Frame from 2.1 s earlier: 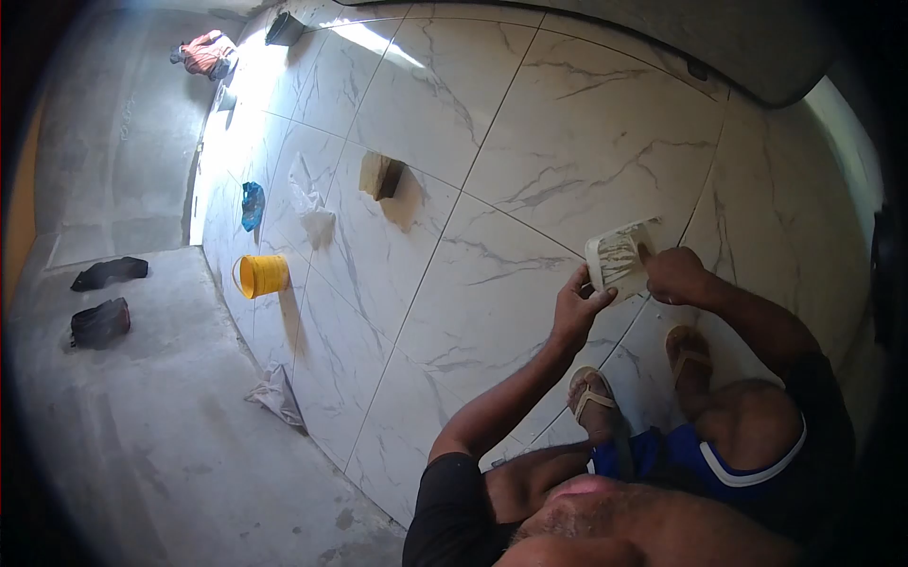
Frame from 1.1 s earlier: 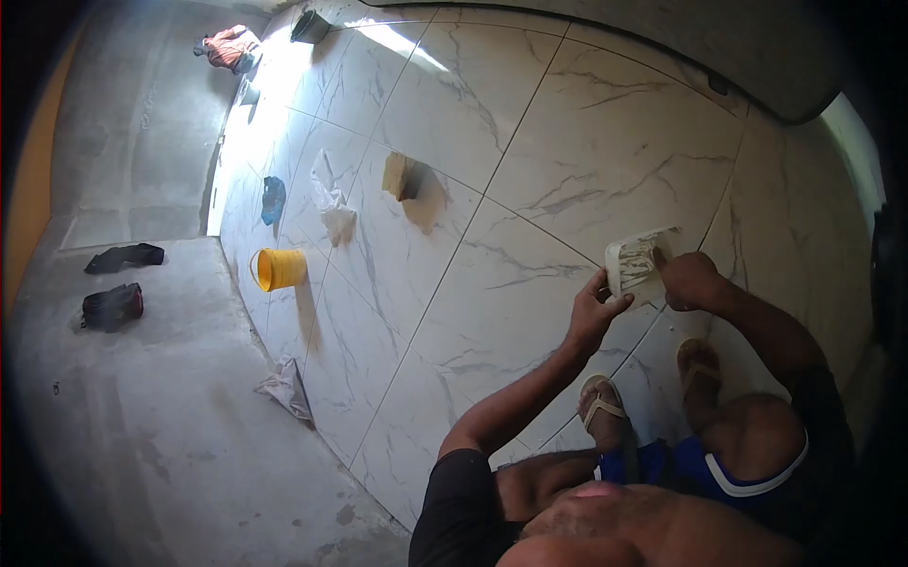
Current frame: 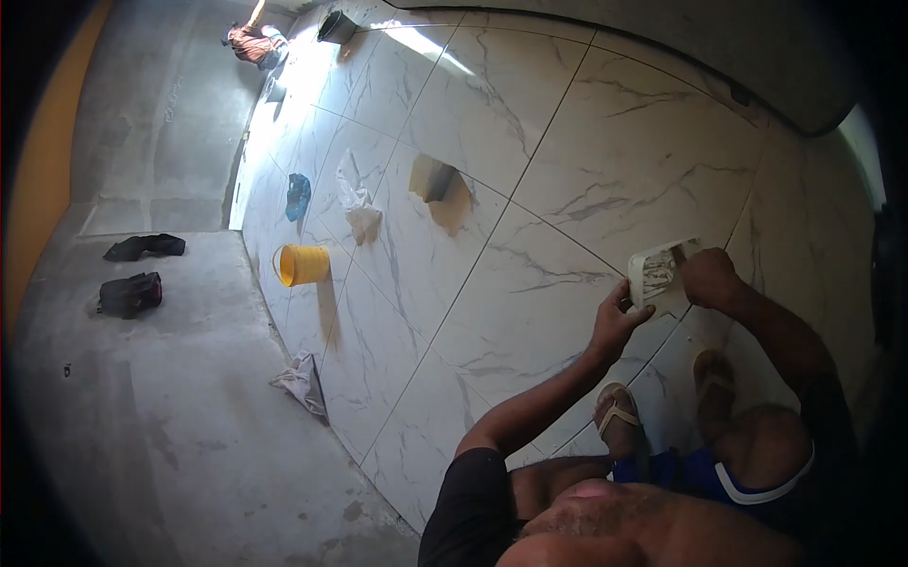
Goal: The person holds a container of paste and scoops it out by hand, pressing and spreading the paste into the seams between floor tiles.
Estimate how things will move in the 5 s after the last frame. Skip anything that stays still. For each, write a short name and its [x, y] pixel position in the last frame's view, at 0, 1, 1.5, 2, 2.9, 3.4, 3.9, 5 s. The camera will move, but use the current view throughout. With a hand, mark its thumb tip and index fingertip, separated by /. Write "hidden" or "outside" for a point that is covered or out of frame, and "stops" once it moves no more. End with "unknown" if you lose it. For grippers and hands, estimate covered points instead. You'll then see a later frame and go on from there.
white plastic paste container: [663, 276] [660, 275] [659, 277] [662, 278] [658, 268] [664, 275] [676, 274] [706, 244]
left hand: [653, 310]/[639, 277] [651, 307]/[640, 277] [649, 306]/[639, 276] [652, 307]/[645, 279] [646, 299]/[638, 270] [651, 304]/[642, 276] [659, 308]/[654, 279] [702, 279]/[682, 240]
right hand: [699, 291]/[697, 281] [694, 298]/[691, 284] [685, 317]/[689, 297] [675, 325]/[660, 307] [679, 329]/[692, 281] [696, 290]/[703, 273] [713, 295]/[707, 277] [733, 309]/[734, 292]

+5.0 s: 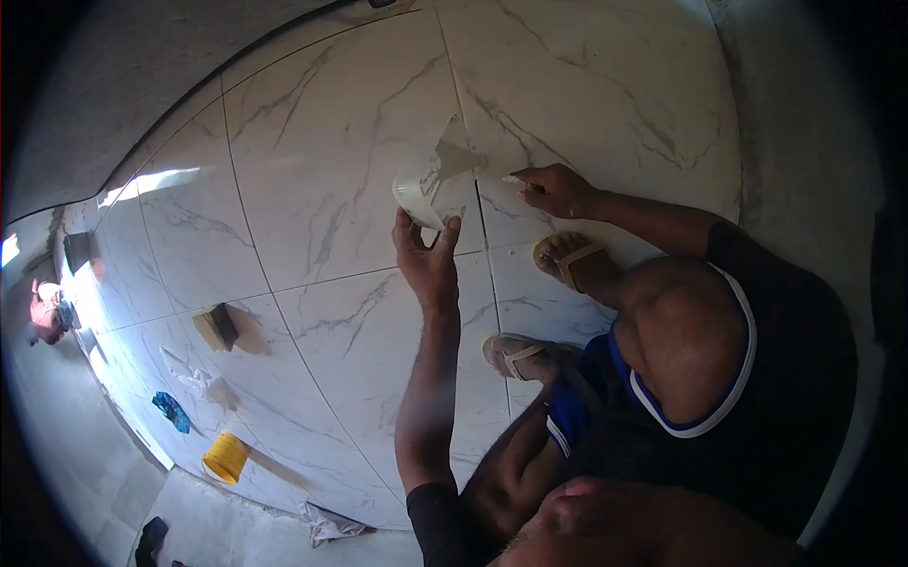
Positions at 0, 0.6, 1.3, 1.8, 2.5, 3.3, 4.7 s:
white plastic paste container: [436, 183] [424, 170] [415, 292] [454, 316] stops
left hand: [458, 222]/[411, 201] [438, 208]/[406, 189] [418, 345]/[401, 321] [456, 370]/[441, 342] stops
right hand: [525, 198]/[514, 180] [517, 174]/[504, 152] [503, 179]/[486, 154] [490, 163]/[477, 136] [489, 163]/[476, 132] unknown

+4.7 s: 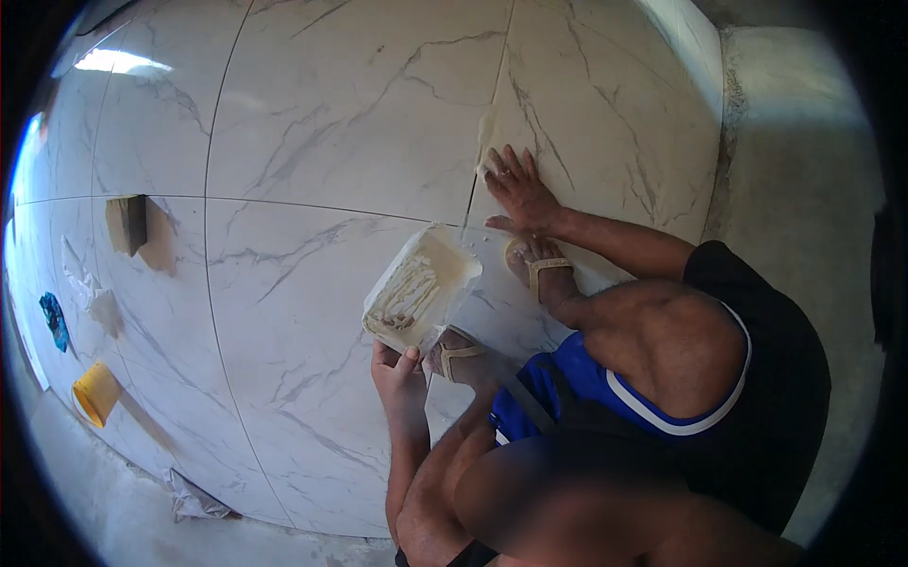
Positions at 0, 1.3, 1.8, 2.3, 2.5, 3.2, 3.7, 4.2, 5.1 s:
right hand: [486, 223]/[486, 173] [499, 196]/[481, 159] [503, 215]/[489, 174] [495, 235]/[485, 190] [500, 203]/[500, 159] [505, 148]/[510, 102] [499, 167]/[497, 120] [498, 205]/[488, 158] [494, 241]/[474, 201]

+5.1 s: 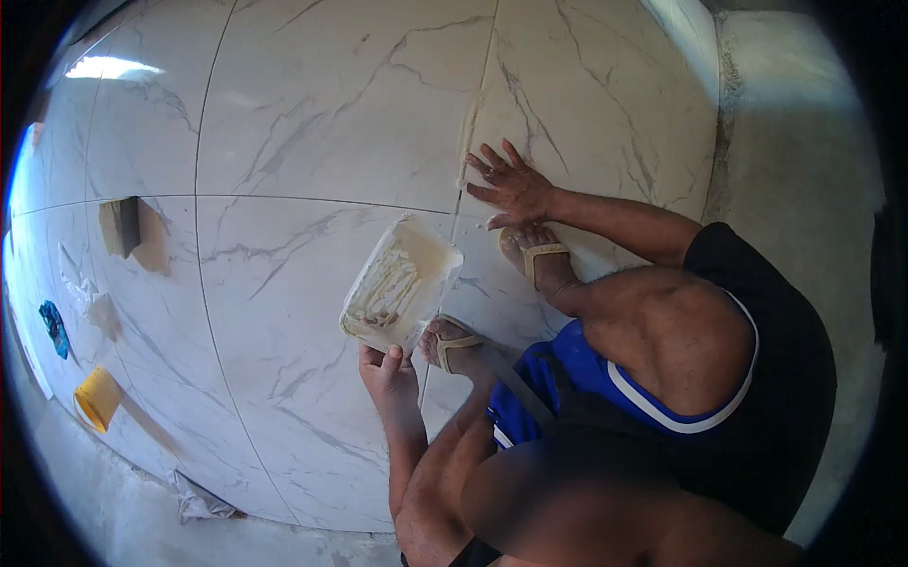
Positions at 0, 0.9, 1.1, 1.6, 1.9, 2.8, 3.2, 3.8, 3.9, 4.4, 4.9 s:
right hand: [487, 229]/[465, 189] [490, 135]/[479, 100] [488, 156]/[472, 122] [489, 206]/[462, 178] [495, 228]/[464, 200] [495, 126]/[491, 82] [493, 152]/[481, 107] [492, 178]/[475, 139] unknown

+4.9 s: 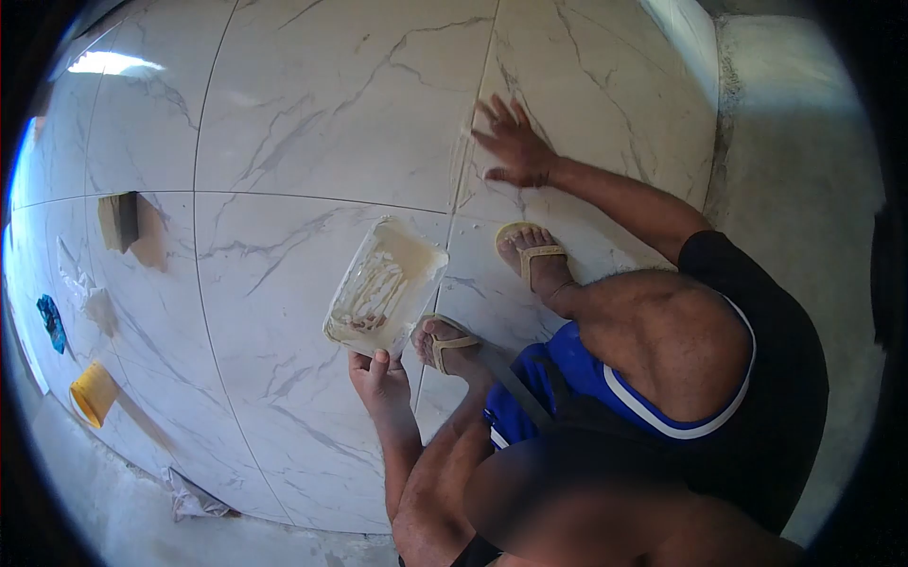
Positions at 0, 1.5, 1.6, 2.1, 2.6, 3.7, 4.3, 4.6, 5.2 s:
right hand: [483, 178]/[471, 133] [483, 261]/[451, 233] [485, 239]/[459, 203] [495, 173]/[483, 130] [494, 220]/[474, 180] [489, 242]/[463, 211] [500, 240]/[472, 206] [510, 236]/[479, 207] [478, 234]/[445, 205]

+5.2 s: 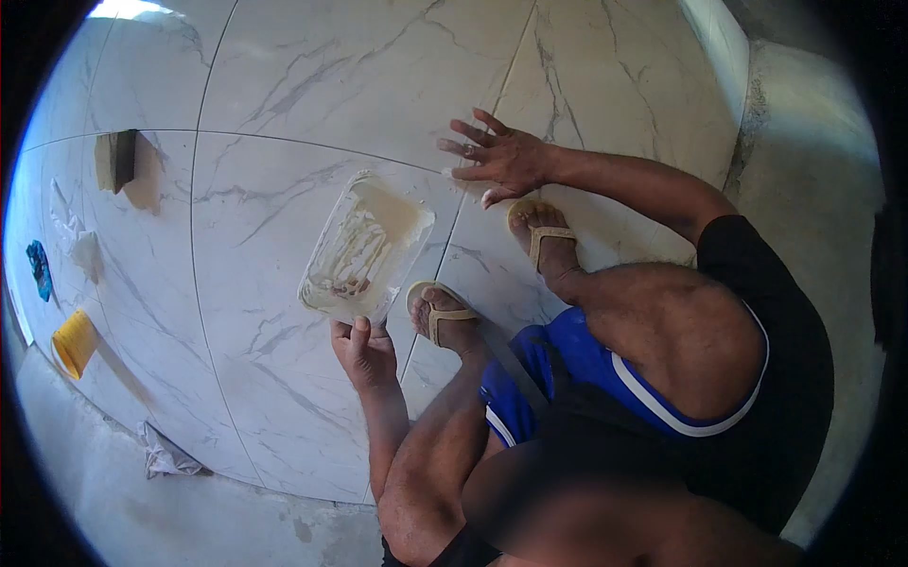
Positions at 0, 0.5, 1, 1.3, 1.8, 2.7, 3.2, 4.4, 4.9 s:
white plastic paste container: [366, 248] [365, 246] [363, 244] [363, 245] [362, 246] [363, 245] [363, 244] [361, 247] [348, 257]
right hand: [484, 209]/[453, 174] [490, 218]/[462, 183] [498, 217]/[475, 182] [535, 220]/[507, 191] [512, 205]/[473, 181] [496, 210]/[463, 183] [486, 209]/[455, 178] [530, 100]/[533, 58] [480, 136]/[470, 99]

